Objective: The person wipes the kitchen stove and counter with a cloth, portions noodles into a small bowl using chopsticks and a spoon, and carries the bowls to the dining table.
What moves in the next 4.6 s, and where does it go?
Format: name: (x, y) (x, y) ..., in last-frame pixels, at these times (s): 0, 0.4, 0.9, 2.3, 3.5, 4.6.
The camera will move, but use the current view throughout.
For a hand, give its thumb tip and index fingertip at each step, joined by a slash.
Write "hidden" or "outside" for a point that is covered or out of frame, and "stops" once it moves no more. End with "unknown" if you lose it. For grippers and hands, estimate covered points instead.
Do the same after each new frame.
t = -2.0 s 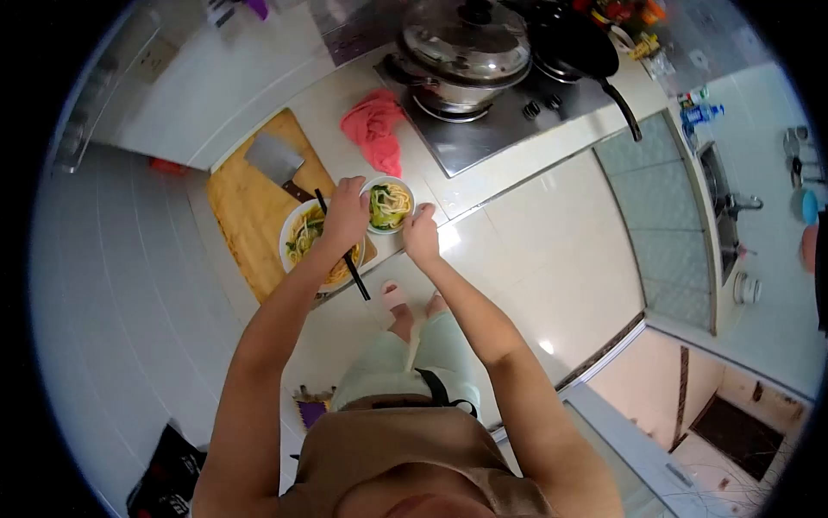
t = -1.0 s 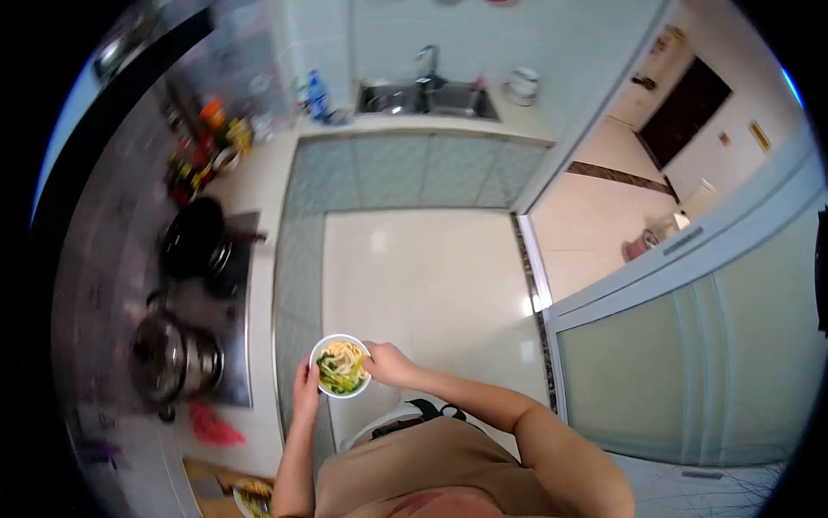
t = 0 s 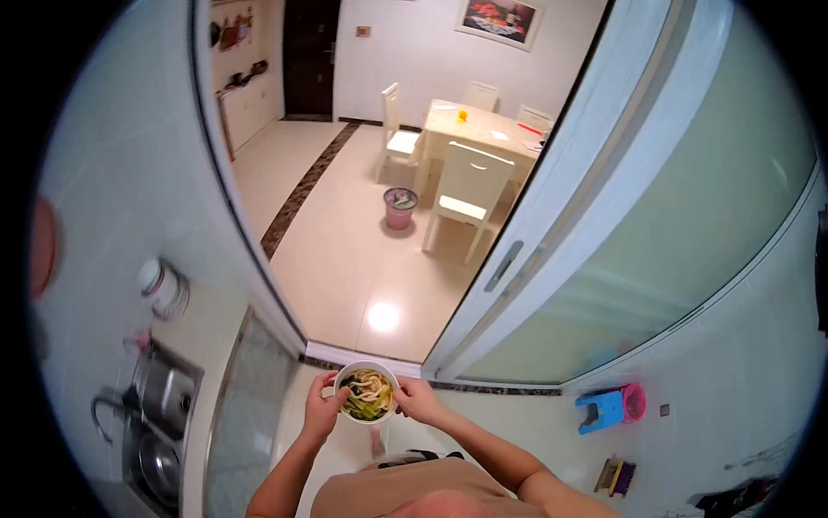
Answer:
small white bowl of noodles: (366, 392) (365, 248) (388, 147) (440, 110) hidden hidden
left hand: (347, 390)/(336, 374) (349, 240)/(342, 240) (378, 141)/(378, 144) (436, 106)/(435, 108) (418, 149)/(432, 160) (305, 424)/(317, 444)
right hand: (393, 389)/(384, 383) (385, 246)/(380, 248) (403, 147)/(400, 148) (435, 114)/(437, 122) (325, 153)/(321, 164) (230, 454)/(230, 463)

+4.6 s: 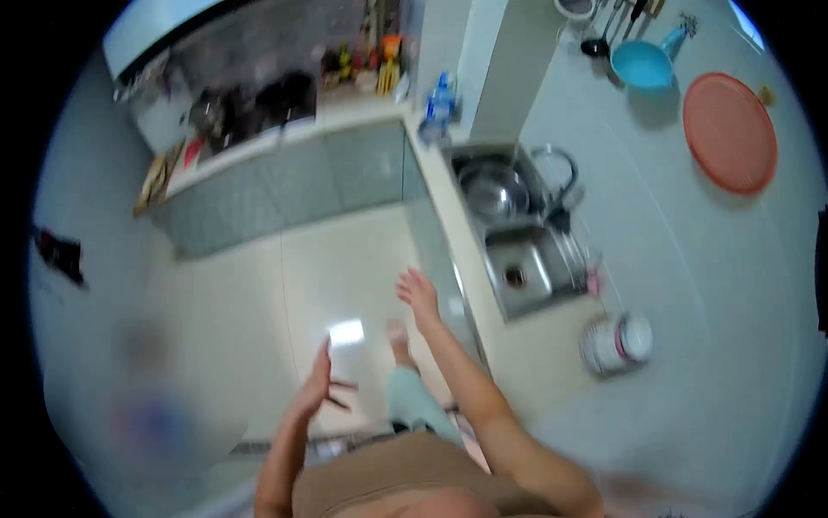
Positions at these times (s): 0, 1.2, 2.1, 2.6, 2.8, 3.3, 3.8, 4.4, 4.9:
blue-grey cloth: (431, 131) (206, 167) (175, 170) (194, 164) (190, 169) (199, 171) (191, 180) (188, 169) (191, 167)
left hand: (324, 351)/(326, 340) (230, 198)/(226, 186) (184, 179)/(177, 178) (198, 158)/(197, 155) (197, 172)/(198, 167) (205, 176)/(201, 169) (190, 178)/(191, 185) (175, 167)/(173, 171) (145, 202)/(146, 202)
right hand: (408, 279)/(408, 271) (232, 175)/(224, 176) (187, 162)/(186, 158) (204, 146)/(204, 139) (200, 152)/(201, 147) (211, 161)/(212, 156) (189, 178)/(195, 178) (190, 164)/(196, 158) (137, 148)/(142, 137)

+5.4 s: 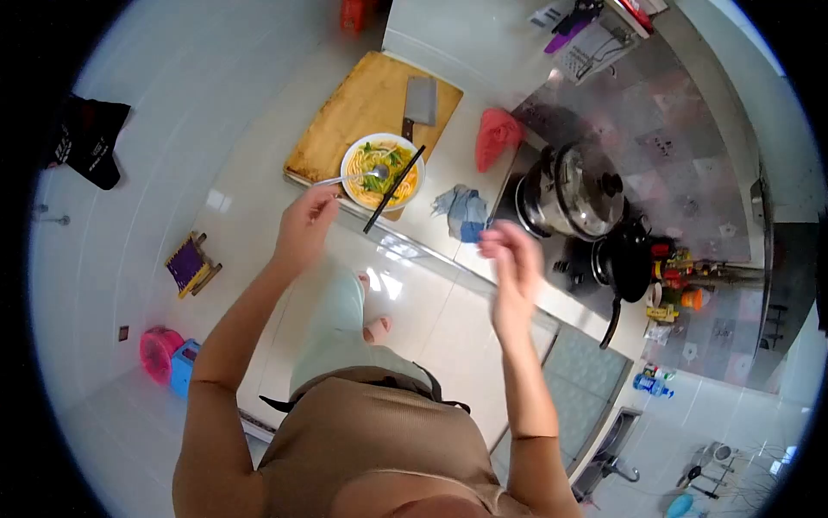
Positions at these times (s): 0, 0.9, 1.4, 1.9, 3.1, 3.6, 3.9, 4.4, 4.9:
large white bowl of noodles with utensils: (382, 172) (384, 171) (384, 174) (403, 184) (548, 490) outside outside outside outside
left hand: (333, 206)/(334, 192) (364, 137)/(370, 138) (364, 140)/(369, 138) (382, 143)/(391, 141) (569, 467)/(566, 463) outside outside outside outside
right hand: (498, 250)/(501, 224) (410, 203)/(411, 203) (407, 205)/(405, 204) (428, 222)/(423, 220) (539, 516)/(533, 515) outside outside outside outside

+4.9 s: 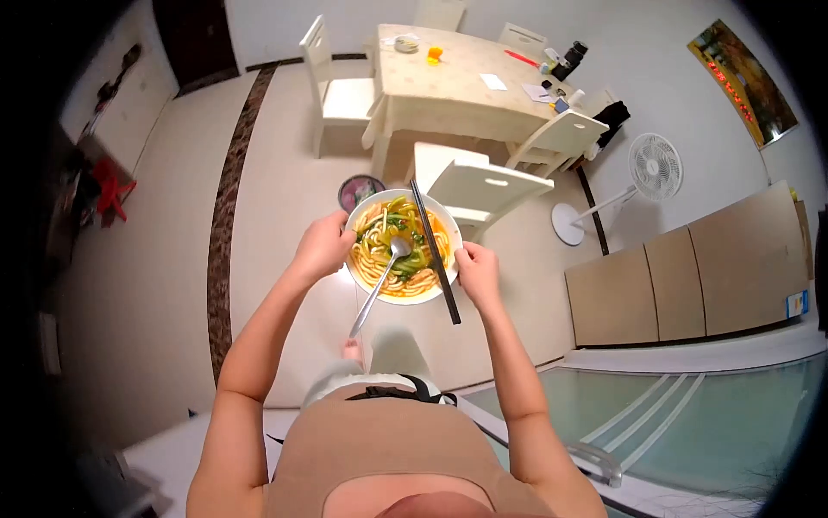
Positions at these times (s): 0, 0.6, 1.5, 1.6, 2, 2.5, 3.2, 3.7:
large white bowl of noodles with utensils: (402, 246) (425, 90) (444, 78) (444, 79) (445, 80) (445, 80) (445, 80) hidden
white paper tissue: (493, 82) (493, 82) (493, 82) (493, 82) (496, 83) (452, 111) (385, 270) (438, 408)
left hand: (347, 232)/(348, 229) (398, 74)/(398, 76) (433, 62)/(435, 64) (434, 63)/(435, 64) (492, 84)/(496, 85) (437, 106)/(440, 110) (390, 269)/(422, 281) (436, 413)/(439, 417)
right hand: (459, 251)/(455, 260) (458, 97)/(456, 103) (460, 89)/(458, 93) (460, 89)/(457, 92) (442, 96)/(447, 103) (455, 114)/(454, 110) (397, 308)/(399, 279) (445, 423)/(455, 406)

